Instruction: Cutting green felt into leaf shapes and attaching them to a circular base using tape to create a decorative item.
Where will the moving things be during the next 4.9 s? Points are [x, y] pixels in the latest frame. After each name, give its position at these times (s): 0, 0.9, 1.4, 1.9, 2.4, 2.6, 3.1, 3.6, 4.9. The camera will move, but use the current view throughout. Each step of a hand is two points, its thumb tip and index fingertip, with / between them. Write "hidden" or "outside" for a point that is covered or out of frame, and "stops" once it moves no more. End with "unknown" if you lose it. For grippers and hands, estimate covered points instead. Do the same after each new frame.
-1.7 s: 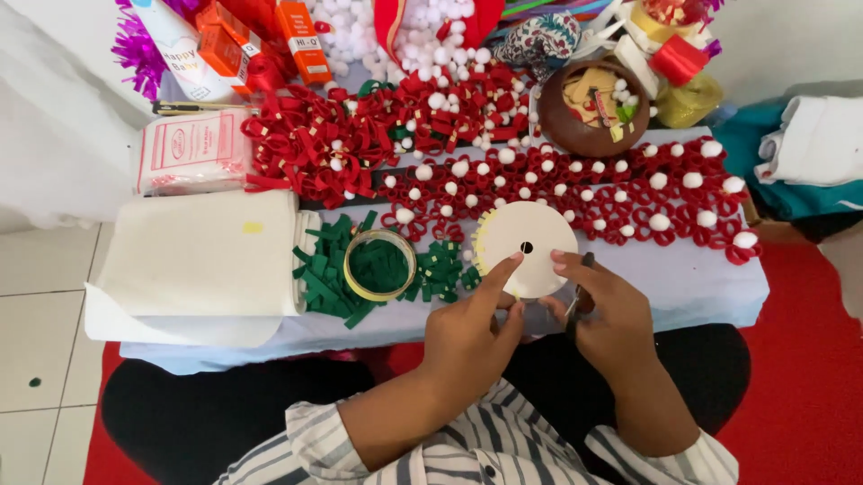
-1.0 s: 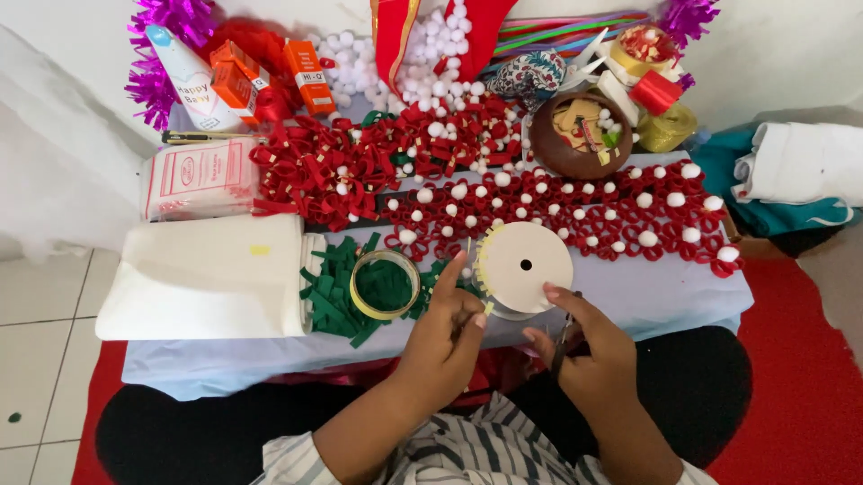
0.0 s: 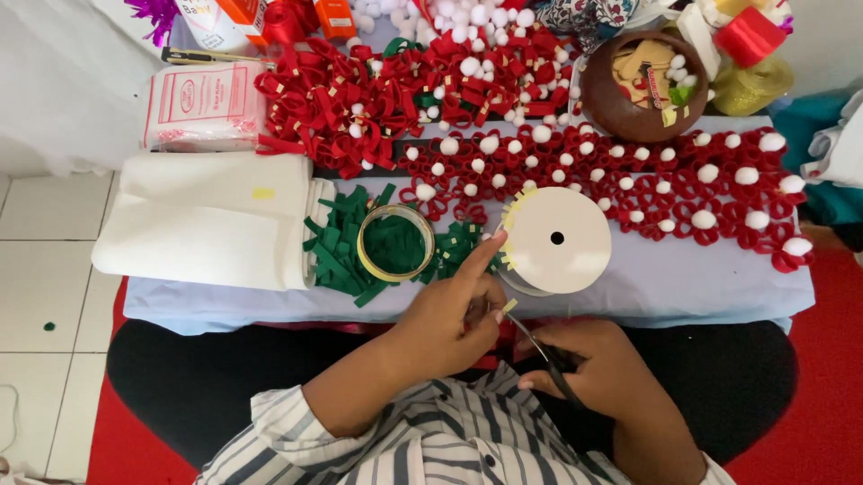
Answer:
black-handled scissors: [546, 357] [559, 347] [546, 346] [545, 346] [543, 344] [541, 343] [563, 356] [567, 351] [560, 342]
small yellow tape strip: [508, 306] [529, 289] hidden hidden hidden hidden hidden [526, 288] hidden
left hand: [490, 322]/[497, 233] [486, 326]/[501, 235] [499, 304]/[525, 272] [498, 299]/[528, 261] [514, 303]/[547, 261] [507, 301]/[544, 258] [501, 301]/[514, 259] [496, 333]/[518, 290] [494, 338]/[518, 301]
right hand: [525, 391]/[526, 356] [528, 367]/[541, 334] [517, 360]/[526, 340] [515, 356]/[524, 339] [515, 358]/[522, 336] [515, 360]/[520, 332] [531, 380]/[540, 349] [533, 377]/[542, 346] [527, 351]/[535, 325]

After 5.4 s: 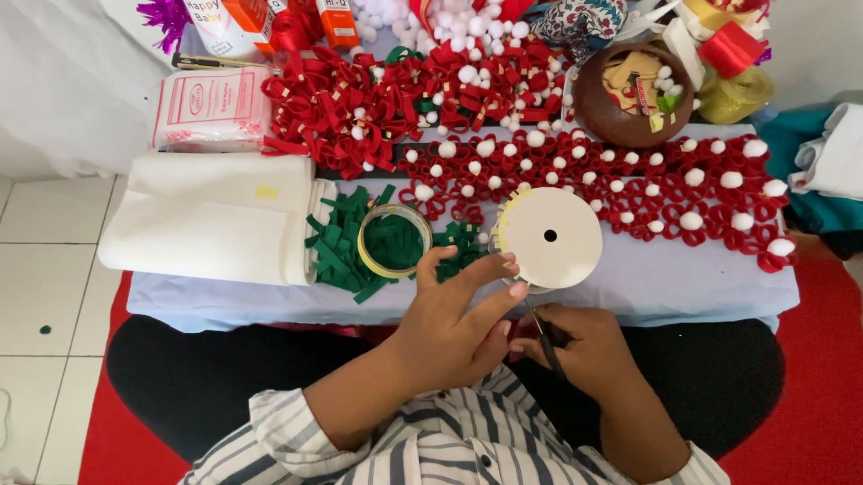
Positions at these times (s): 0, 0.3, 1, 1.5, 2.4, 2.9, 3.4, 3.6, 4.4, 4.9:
black-handled scissors: [545, 341] [545, 340] [539, 347] [572, 345] [594, 320] [548, 263] [526, 266] [526, 272] [579, 312] [571, 309]
small yellow tape strip: hidden hidden hidden [536, 288] [548, 312] hidden hidden hidden hidden hidden
left hand: [503, 318]/[525, 284] [508, 315]/[537, 280] [504, 315]/[538, 269] [494, 349]/[527, 289] [502, 362]/[539, 302] [502, 349]/[520, 287] [497, 346]/[518, 281] [497, 346]/[519, 283] [498, 360]/[531, 289] [499, 356]/[527, 286]
right hand: [518, 353]/[528, 327] [519, 353]/[525, 334] [513, 366]/[521, 339] [536, 367]/[546, 335] [558, 320]/[575, 295] [532, 276]/[540, 254] [522, 273]/[525, 255] [519, 283]/[521, 258] [550, 324]/[549, 286] [545, 327]/[543, 283]

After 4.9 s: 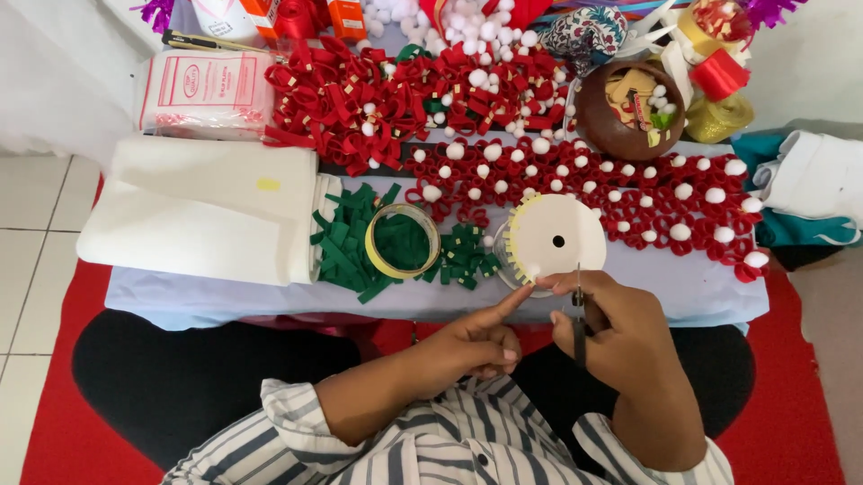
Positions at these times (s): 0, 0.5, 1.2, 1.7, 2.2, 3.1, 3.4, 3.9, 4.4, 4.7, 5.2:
black-handled scissors: [580, 313] [590, 316] [648, 274] [645, 287] [602, 313] [606, 316] [610, 313] [601, 317] [602, 314] [597, 314] [590, 312]
small yellow tape strip: hidden hidden hidden hidden hidden [550, 297] [533, 295] [527, 287] stops
left hand: [506, 357]/[532, 289] [498, 338]/[523, 316] [537, 180]/[580, 112] [581, 275]/[645, 202] [559, 307]/[606, 233] [535, 305]/[542, 307] [518, 301]/[528, 304] [519, 290]/[525, 292] [524, 297]/[529, 295] [523, 294]/[527, 295] [518, 295]/[522, 294]
right hand: [553, 329]/[553, 287] [556, 320]/[562, 289] [610, 269]/[626, 259] [601, 279]/[635, 265] [564, 307]/[591, 294] [562, 302]/[587, 301] [567, 303]/[590, 300] [552, 306]/[570, 288] [554, 303]/[572, 286] [552, 303]/[570, 283] [543, 304]/[557, 281]

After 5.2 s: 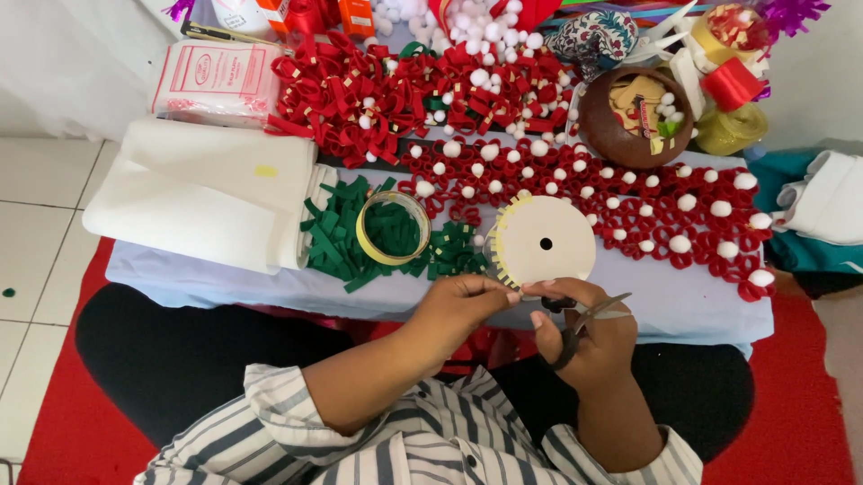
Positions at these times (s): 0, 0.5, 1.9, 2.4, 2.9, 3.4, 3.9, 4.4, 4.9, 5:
black-handled scissors: [581, 319] [650, 314] [283, 209] [267, 189] stops
roll of yellow tape: [392, 228] [392, 228] [239, 168] [243, 155] stops
green felt strip: hidden hidden hidden hidden [397, 222] [396, 223] [402, 229] [406, 246] [400, 242] [400, 243]
left hand: [509, 298]/[514, 297] [485, 324]/[494, 321] [176, 193]/[185, 169] [280, 224]/[306, 216] [366, 240]/[374, 219] [367, 236]/[371, 219] [383, 243]/[382, 209] [394, 253]/[400, 237] [392, 250]/[392, 237] [390, 248]/[388, 228]
right hand: [530, 307]/[547, 285] [599, 288]/[641, 264] [249, 243]/[273, 165] [383, 242]/[395, 224] [423, 231]/[425, 200] [427, 219]/[420, 205] [421, 227]/[421, 219] [409, 242]/[420, 218] [415, 240]/[426, 208] [416, 239]/[427, 208]

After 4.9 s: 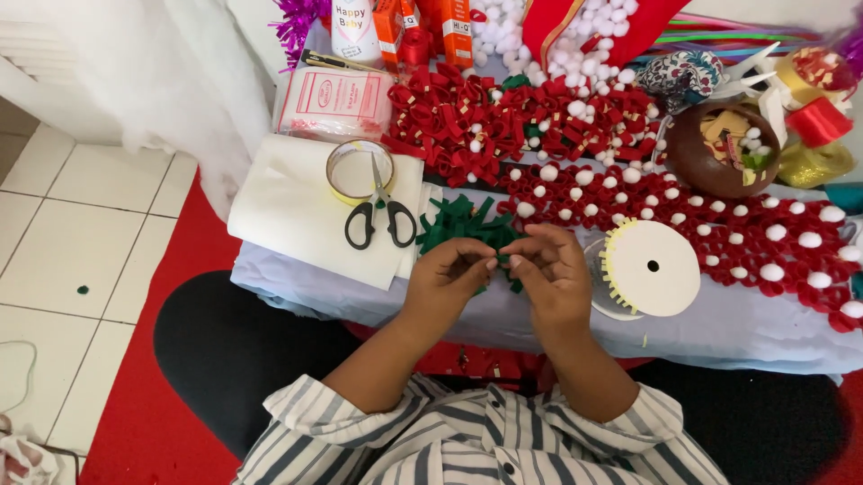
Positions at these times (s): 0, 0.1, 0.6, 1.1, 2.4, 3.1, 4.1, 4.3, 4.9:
green felt strip: [500, 259] [500, 259] [509, 276] [582, 298] [579, 312] stops
left hand: [490, 266]/[492, 253] [489, 264]/[489, 245] [500, 279]/[498, 251] [578, 302]/[585, 273] [570, 312]/[581, 280] stops
right hand: [515, 257]/[528, 228] [517, 256]/[529, 227] [519, 273]/[535, 244] [630, 305]/[653, 314] [592, 317]/[590, 318] [581, 320]/[581, 316] stops

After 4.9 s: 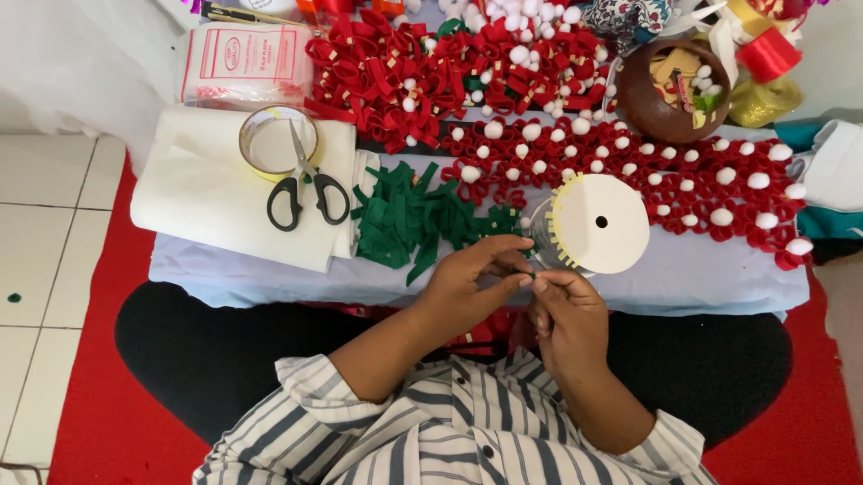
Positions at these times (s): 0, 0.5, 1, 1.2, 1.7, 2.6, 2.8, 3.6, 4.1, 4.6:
left hand: [524, 279]/[528, 240] [528, 274]/[530, 249] [526, 271]/[531, 242] [524, 269]/[530, 245] [524, 272]/[530, 240] [526, 272]/[534, 242] [525, 281]/[538, 249] [516, 229]/[521, 207] [446, 245]/[443, 237] [444, 224]/[437, 223]
right hand: [539, 280]/[538, 277] [541, 279]/[534, 273] [548, 273]/[537, 269] [555, 272]/[541, 269] [541, 275]/[533, 271] [533, 277]/[531, 273] [536, 278]/[533, 275] [530, 278]/[525, 280] [526, 276]/[519, 281] [509, 293]/[504, 299]

